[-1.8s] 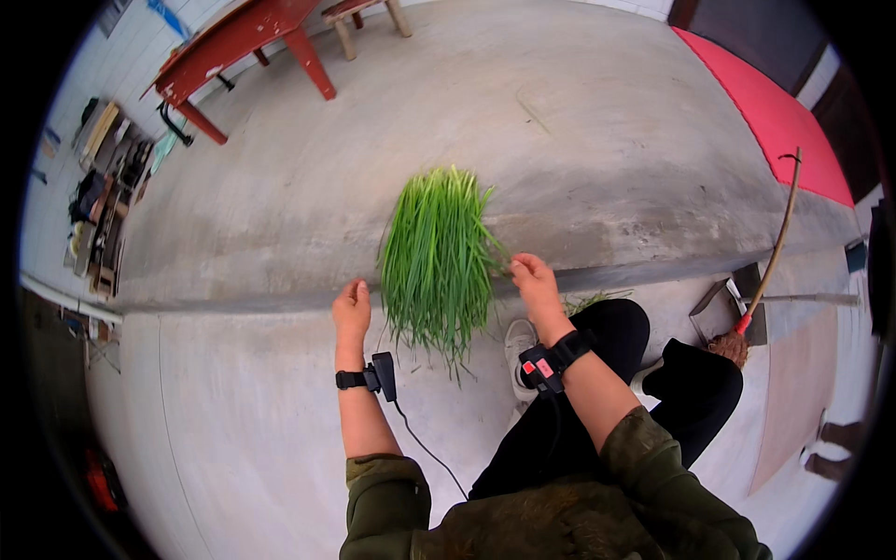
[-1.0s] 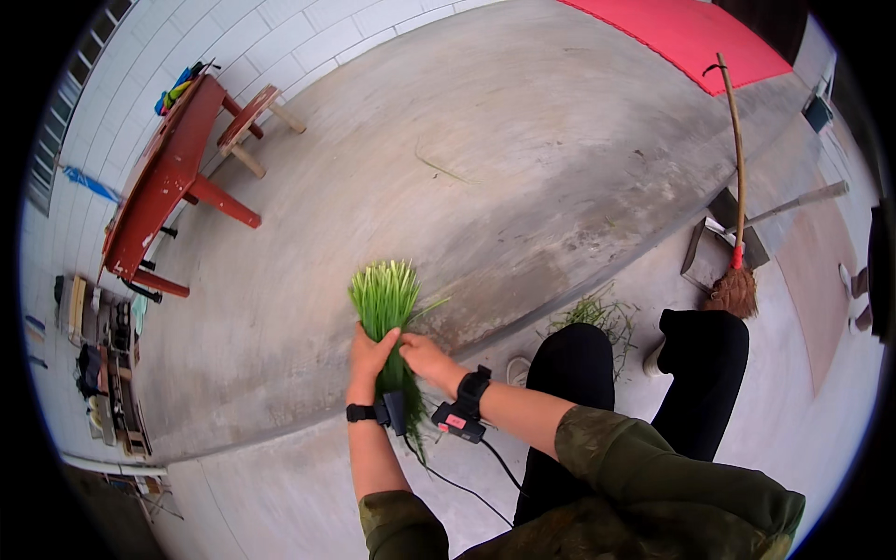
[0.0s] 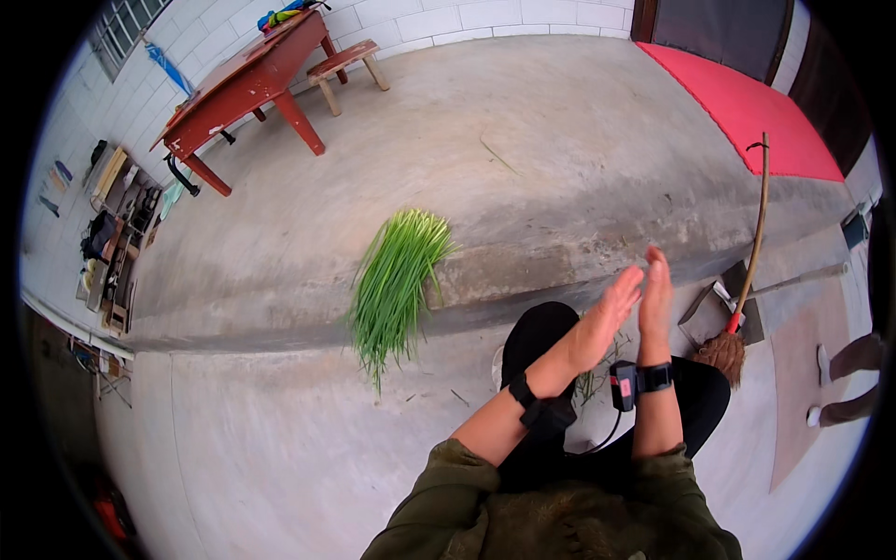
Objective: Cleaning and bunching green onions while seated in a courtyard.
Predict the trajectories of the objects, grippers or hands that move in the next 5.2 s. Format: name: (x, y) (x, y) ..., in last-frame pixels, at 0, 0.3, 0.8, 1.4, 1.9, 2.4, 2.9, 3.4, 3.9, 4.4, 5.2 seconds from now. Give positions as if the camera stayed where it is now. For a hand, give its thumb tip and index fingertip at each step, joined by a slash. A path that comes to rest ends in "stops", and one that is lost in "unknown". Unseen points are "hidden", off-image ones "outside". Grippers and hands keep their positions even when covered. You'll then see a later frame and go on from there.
left hand: (607, 287)/(634, 264) (636, 304)/(659, 297) (623, 299)/(646, 287) outside outside (648, 522)/(663, 519) outside unknown
right hand: (657, 263)/(651, 244) (641, 302)/(644, 274) (658, 290)/(656, 275) (665, 329)/(651, 329) (657, 332)/(645, 333) (682, 337)/(666, 335) (667, 379)/(654, 370) (667, 380)/(657, 376) (660, 372)/(649, 368) (648, 366)/(636, 364) (645, 317)/(631, 312)

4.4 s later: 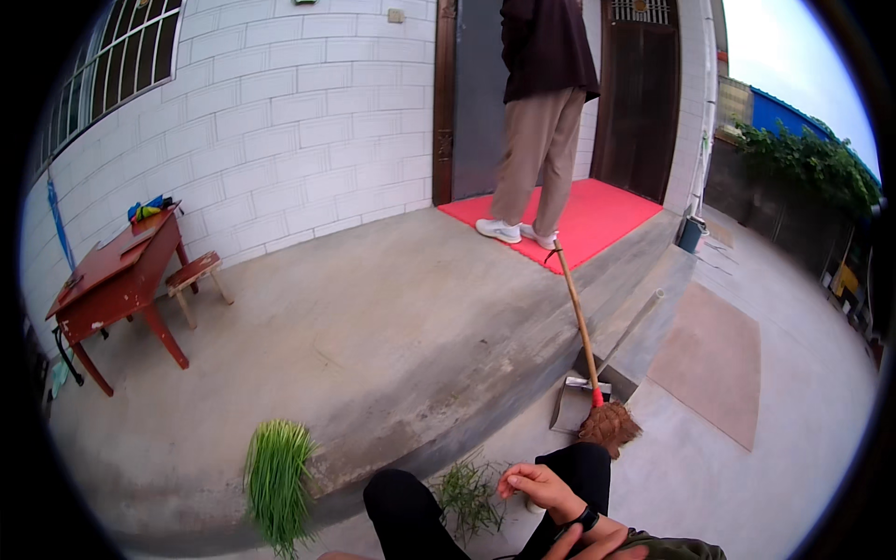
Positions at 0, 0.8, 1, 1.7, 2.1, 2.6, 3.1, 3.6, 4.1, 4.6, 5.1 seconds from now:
bunch of green onions: (279, 479) (279, 479) (279, 479) (284, 478) (292, 474) (306, 462) (382, 405) (534, 399) (549, 417) (559, 431) (574, 423)
left hand: outside (330, 487)/(314, 461) (254, 473)/(248, 468) (253, 457)/(251, 468) (298, 473)/(291, 468) (310, 463)/(309, 458) (378, 424)/(362, 390) (520, 420)/(518, 375) (548, 433)/(535, 394) (488, 437)/(492, 419) (517, 490)/(517, 483)
right hand: (511, 475)/(501, 479) (478, 445)/(466, 447) (380, 444)/(370, 443) (302, 461)/(300, 468) (300, 460)/(291, 469) (313, 450)/(304, 456) (373, 403)/(366, 396) (527, 392)/(515, 381) (553, 407)/(538, 401) (588, 404)/(571, 401) (610, 399)/(597, 396)

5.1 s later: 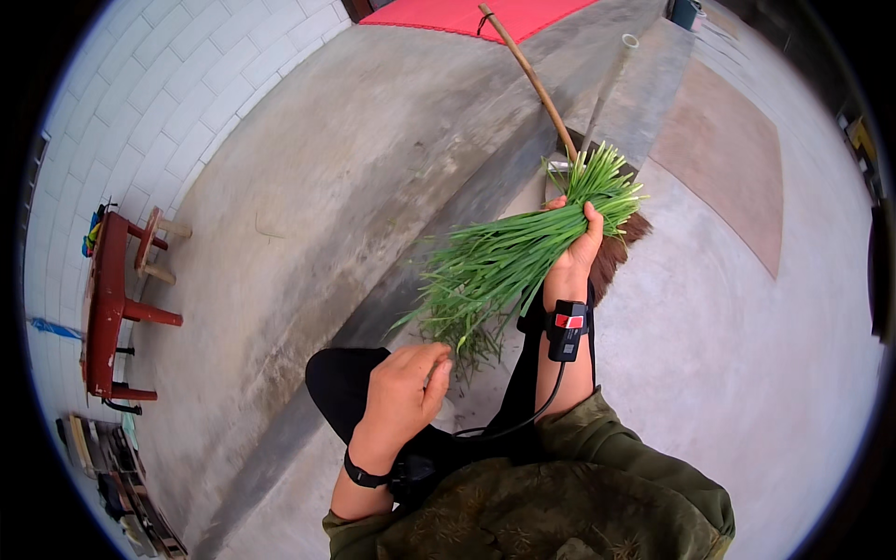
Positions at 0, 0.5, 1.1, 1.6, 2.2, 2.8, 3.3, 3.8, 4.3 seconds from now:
bunch of green onions: (539, 238) (532, 243) (529, 245) (529, 247) (533, 250) (521, 253) (527, 254) (521, 255) (532, 254)
left hand: (445, 362)/(443, 353) (467, 313)/(465, 303) (406, 294)/(409, 303) (443, 288)/(443, 281) (445, 272)/(444, 264) (417, 290)/(423, 305) (429, 278)/(432, 257) (406, 259)/(412, 269) (455, 302)/(456, 290)
right hand: (587, 200)/(569, 196) (574, 208)/(560, 201) (572, 208)/(554, 206) (568, 210)/(553, 206) (571, 212)/(548, 211) (556, 214)/(532, 213) (561, 216)/(535, 214) stops

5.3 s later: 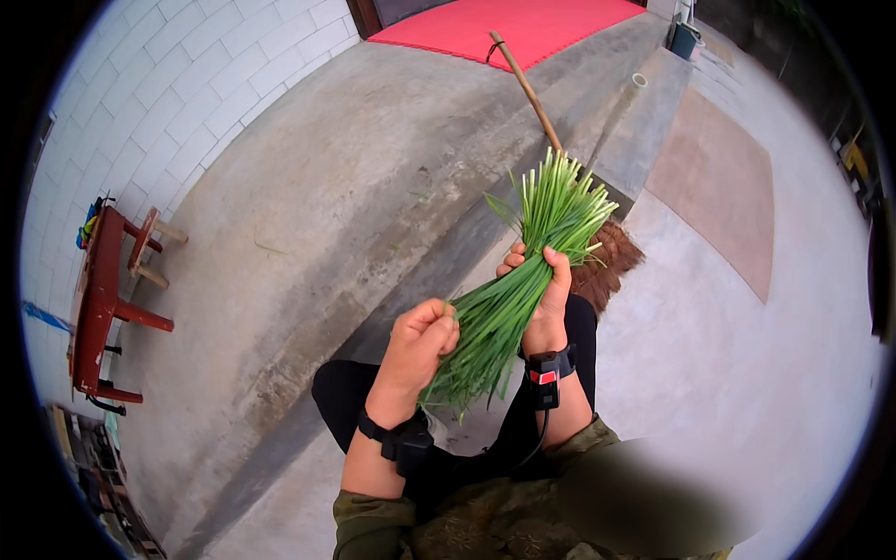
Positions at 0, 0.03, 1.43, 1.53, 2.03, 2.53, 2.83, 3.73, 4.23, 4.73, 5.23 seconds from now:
bunch of green onions: (525, 280) (524, 279) (539, 275) (532, 278) (539, 275) (540, 274) (541, 273) (520, 275) (559, 274) stops
left hand: (450, 323)/(453, 326) (452, 330)/(453, 333) (439, 299)/(444, 307) (434, 298)/(440, 310) (376, 317)/(381, 333) (439, 348)/(429, 307) (453, 348)/(453, 327) (422, 310)/(424, 322) (398, 329)/(397, 331) (424, 333)/(422, 314) (471, 357)/(470, 344)
right hand: (549, 244)/(521, 244) (550, 243)/(521, 242) (569, 237)/(541, 234) (562, 238)/(534, 237) (577, 232)/(553, 230) (578, 234)/(555, 233) (576, 234)/(555, 234) (552, 237)/(533, 238) (600, 236)/(580, 234) (596, 236)/(575, 234) (594, 236)/(572, 233)

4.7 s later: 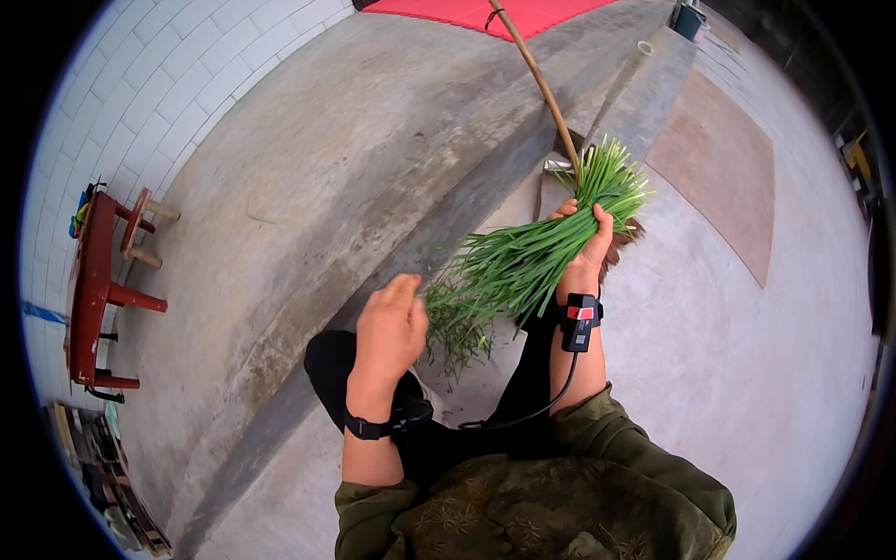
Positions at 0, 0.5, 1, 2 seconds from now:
left hand: (418, 300)/(417, 280) (468, 325)/(467, 311) (385, 286)/(394, 295) (500, 312)/(500, 305)

